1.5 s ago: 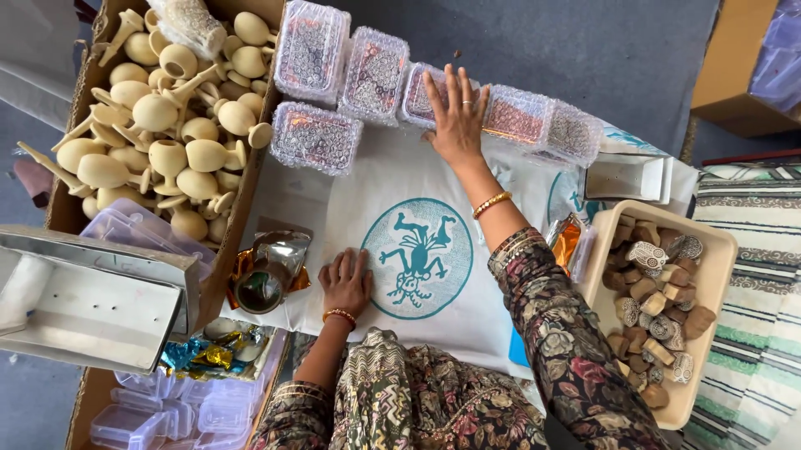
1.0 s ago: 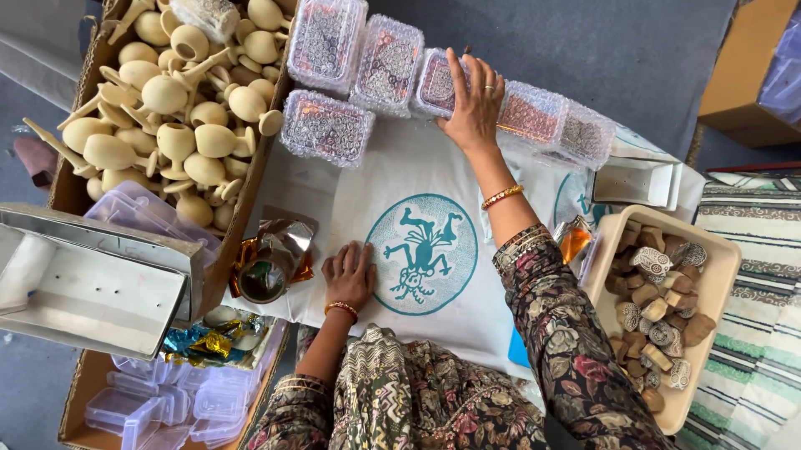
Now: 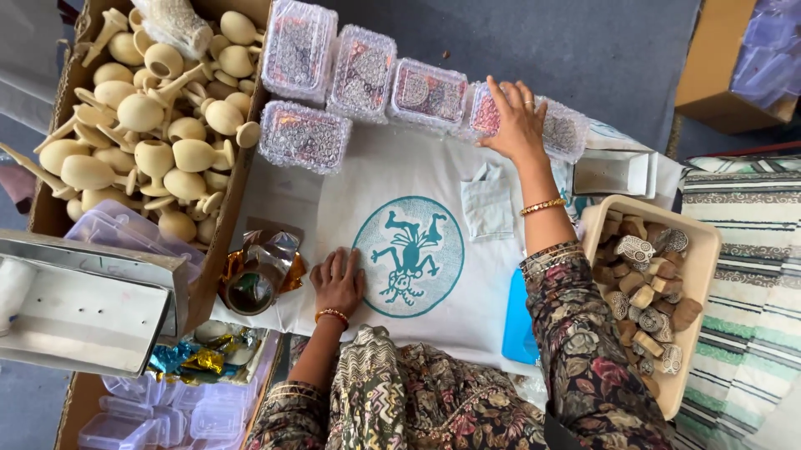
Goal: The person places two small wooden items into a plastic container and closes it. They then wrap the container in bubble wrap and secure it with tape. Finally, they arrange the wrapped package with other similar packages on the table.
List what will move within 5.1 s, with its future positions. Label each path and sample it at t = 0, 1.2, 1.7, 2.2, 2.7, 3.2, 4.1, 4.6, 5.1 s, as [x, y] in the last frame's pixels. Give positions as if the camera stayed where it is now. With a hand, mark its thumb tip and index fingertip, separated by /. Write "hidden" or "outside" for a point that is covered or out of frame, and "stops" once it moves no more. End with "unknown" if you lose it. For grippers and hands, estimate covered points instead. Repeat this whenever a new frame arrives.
right hand: [476, 148]/[493, 74] [473, 107]/[484, 86] [471, 95]/[483, 89] [479, 97]/[493, 70] [474, 135]/[491, 78] [455, 134]/[486, 76] [477, 136]/[499, 71] [492, 141]/[511, 81] [491, 148]/[509, 75]

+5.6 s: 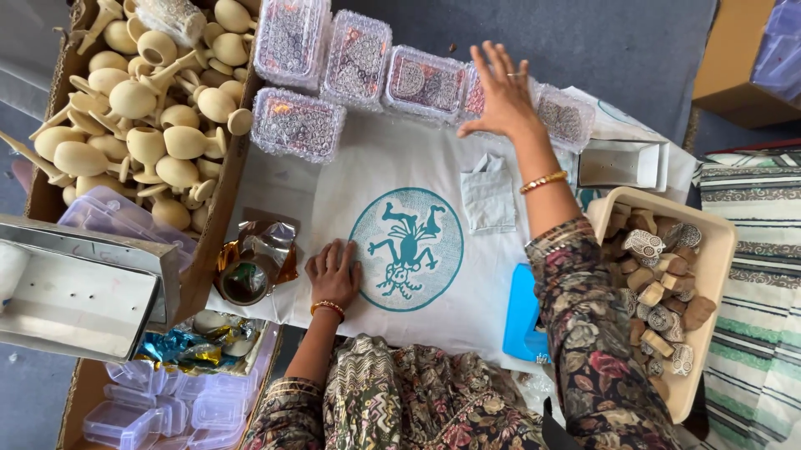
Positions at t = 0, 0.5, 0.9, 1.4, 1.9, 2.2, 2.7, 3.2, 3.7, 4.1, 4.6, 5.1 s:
small pale grey cloth: [487, 198] [487, 198] [487, 198] [487, 198] [487, 198] [487, 198] [487, 198] [487, 198] [487, 198] [487, 198] [481, 189] [441, 278]
left hand: [358, 265]/[351, 242] [359, 265]/[352, 242] [359, 265]/[353, 243] [357, 262]/[351, 240] [355, 262]/[350, 240] [354, 263]/[348, 241] [353, 265]/[347, 242] [351, 262]/[346, 241] [330, 290]/[320, 264] [320, 297]/[306, 272] [338, 289]/[331, 267] [424, 268]/[422, 248]
right hand: [461, 141]/[481, 46] [386, 76]/[407, 43] [386, 63]/[410, 53] [414, 64]/[438, 26] [535, 155]/[562, 85] [545, 157]/[547, 95] [537, 161]/[559, 92] [434, 249]/[448, 220] [430, 261]/[437, 235] [430, 274]/[433, 248] [457, 228]/[474, 210] [456, 276]/[466, 255]

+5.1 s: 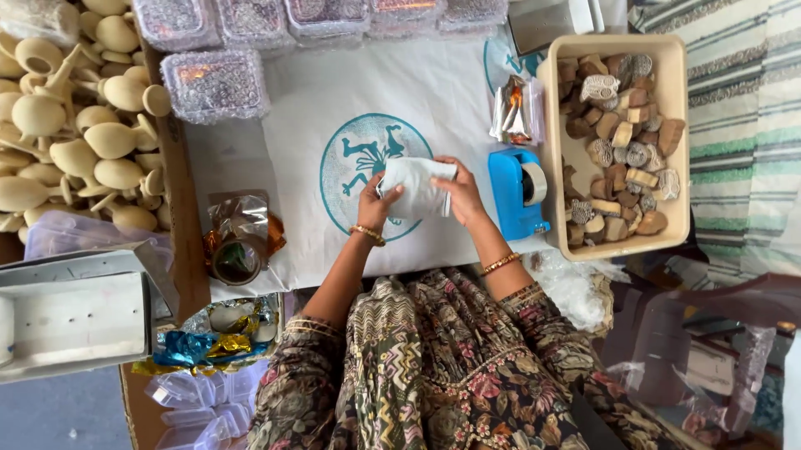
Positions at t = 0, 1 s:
left hand: [400, 186]/[393, 171] [387, 189]/[367, 174]
right hand: [432, 182]/[435, 159] [427, 184]/[418, 182]

